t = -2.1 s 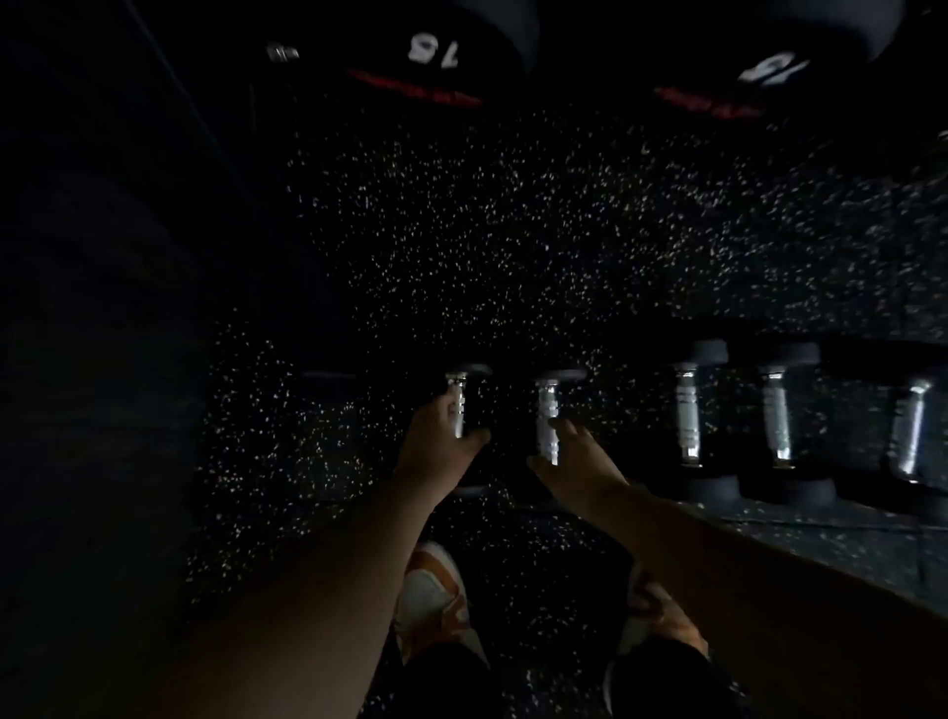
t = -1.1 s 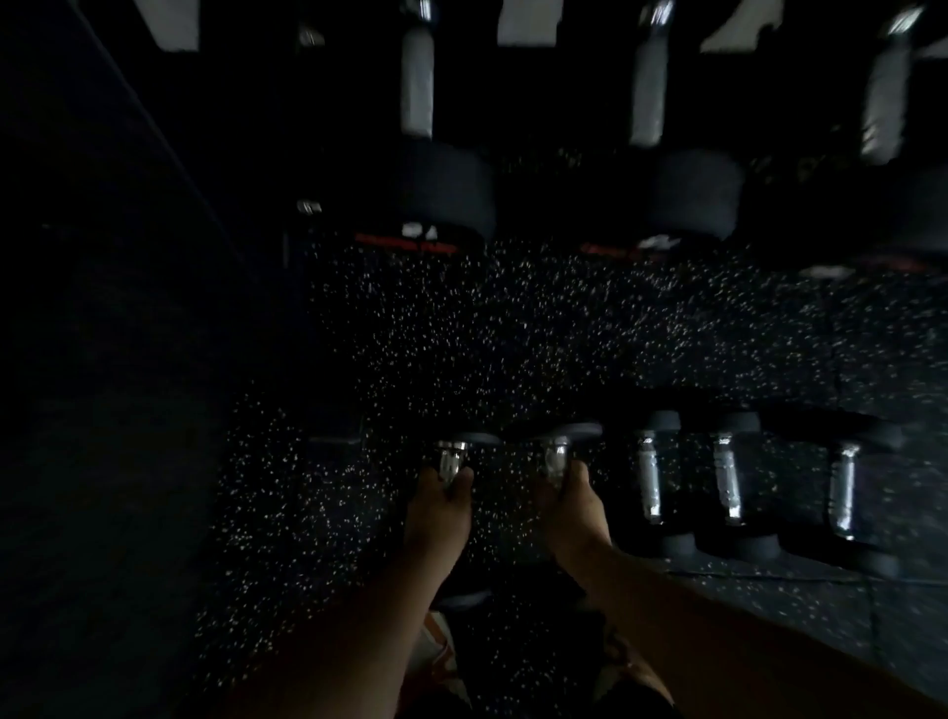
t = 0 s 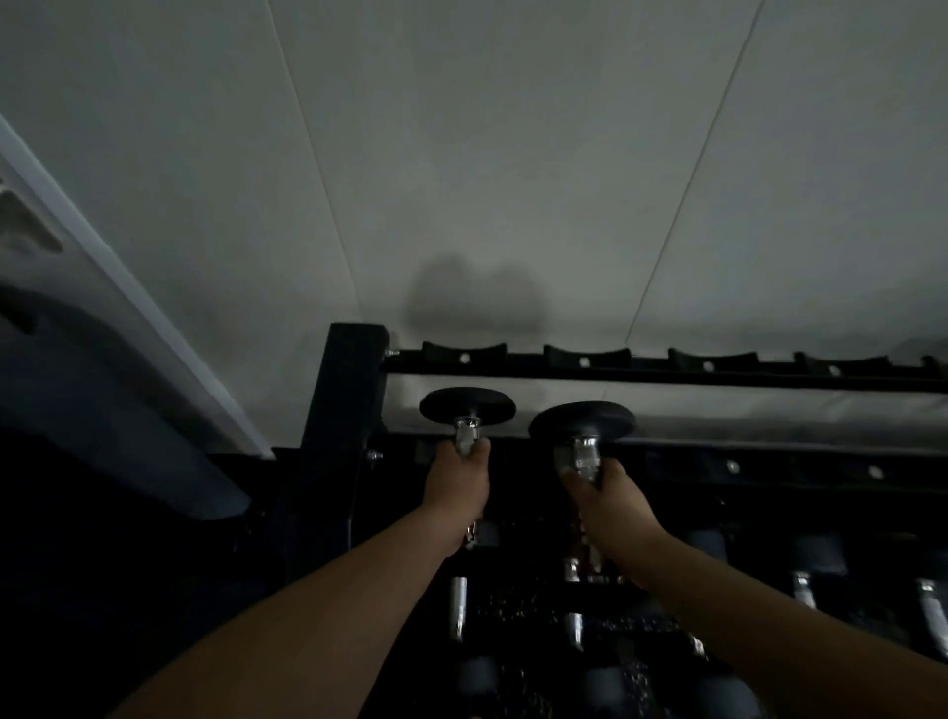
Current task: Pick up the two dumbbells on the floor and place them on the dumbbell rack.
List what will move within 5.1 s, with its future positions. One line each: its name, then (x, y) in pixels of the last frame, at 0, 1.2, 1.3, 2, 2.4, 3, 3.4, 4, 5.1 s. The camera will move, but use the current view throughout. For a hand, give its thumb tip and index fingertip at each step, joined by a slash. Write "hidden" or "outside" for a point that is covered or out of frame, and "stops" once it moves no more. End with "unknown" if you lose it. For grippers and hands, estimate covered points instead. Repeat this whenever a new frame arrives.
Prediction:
small black dumbbell with chrome handle: (467, 474) (461, 397) stops
small black dumbbell with chrome handle: (588, 497) (606, 399) (602, 396) (602, 406) stops
left hand: (486, 439)/(476, 452) (476, 375)/(468, 385) (476, 374)/(466, 387) (474, 373)/(461, 386) (533, 389)/(501, 367) outside outside outside (936, 692)/(897, 689)
right hand: (564, 468)/(577, 478) (586, 372)/(595, 381) (582, 368)/(590, 376) (578, 379)/(595, 387) (598, 407)/(627, 391) outside outside outside outside

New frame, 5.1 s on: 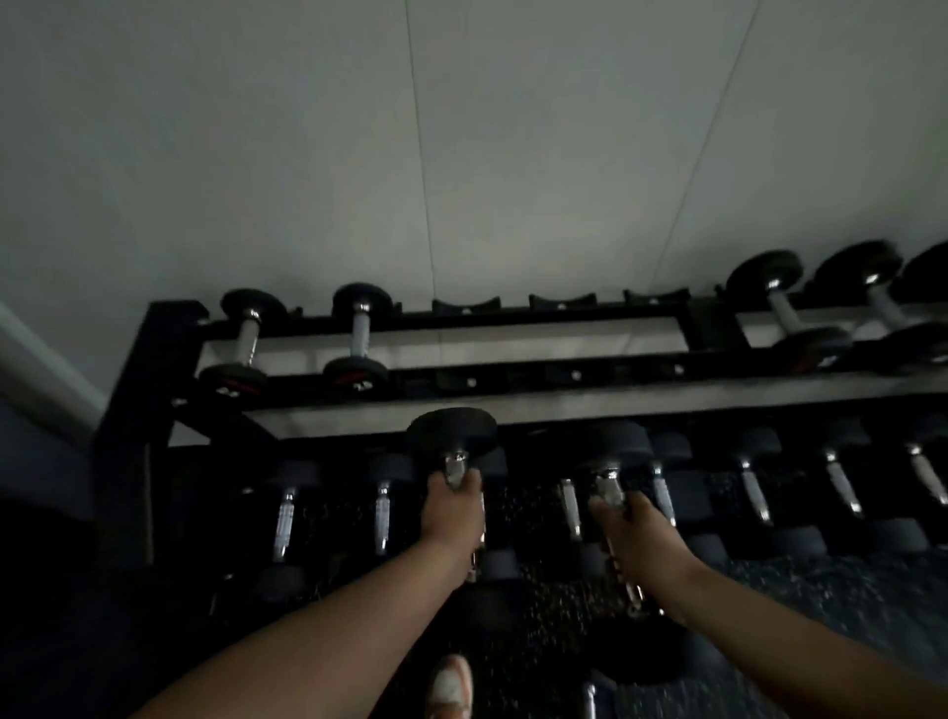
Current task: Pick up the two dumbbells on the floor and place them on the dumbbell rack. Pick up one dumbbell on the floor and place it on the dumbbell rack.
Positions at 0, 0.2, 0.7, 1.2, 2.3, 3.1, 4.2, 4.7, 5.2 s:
medium black dumbbell with chrome handle: (462, 511) (465, 409) (473, 330) (472, 333) (471, 341) (475, 333) stops
medium black dumbbell with chrome handle: (622, 541) (616, 456) (608, 357) (591, 340) (580, 340) (569, 330) stops
larger black dumbbell with chrome handle: (594, 701) (594, 701) (594, 701) (594, 701) (594, 701) (594, 701) (594, 701) outside outside
left hand: (473, 469)/(467, 479) (474, 377)/(468, 389) (483, 315)/(476, 324) (481, 315)/(475, 323) (476, 319)/(469, 329) (522, 338)/(497, 325) (617, 569)/(601, 546) (624, 576)/(601, 545) (624, 578)/(600, 546)
right hand: (588, 499)/(600, 519) (591, 418)/(599, 436) (589, 322)/(594, 336) (573, 307)/(581, 323) (563, 319)/(575, 327) (624, 370)/(617, 361) outside (580, 717)/outside (578, 715)/outside

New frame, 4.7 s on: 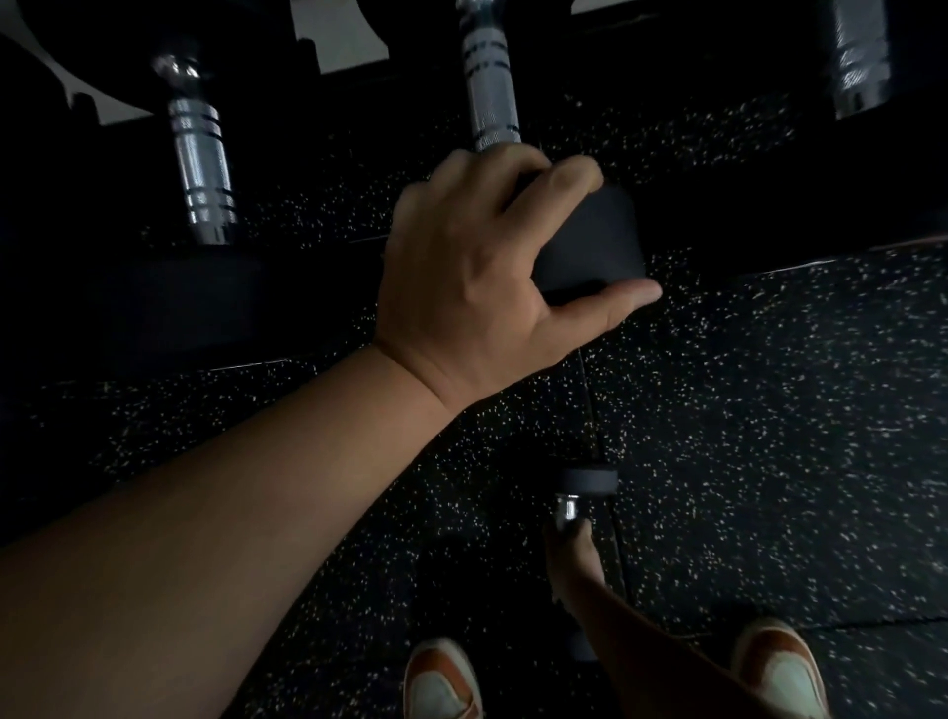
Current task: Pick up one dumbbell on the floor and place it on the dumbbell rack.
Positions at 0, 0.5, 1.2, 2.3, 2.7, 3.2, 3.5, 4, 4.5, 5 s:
right hand: (550, 524)/(559, 533) (548, 520)/(560, 524) (640, 595)/(657, 607) unknown

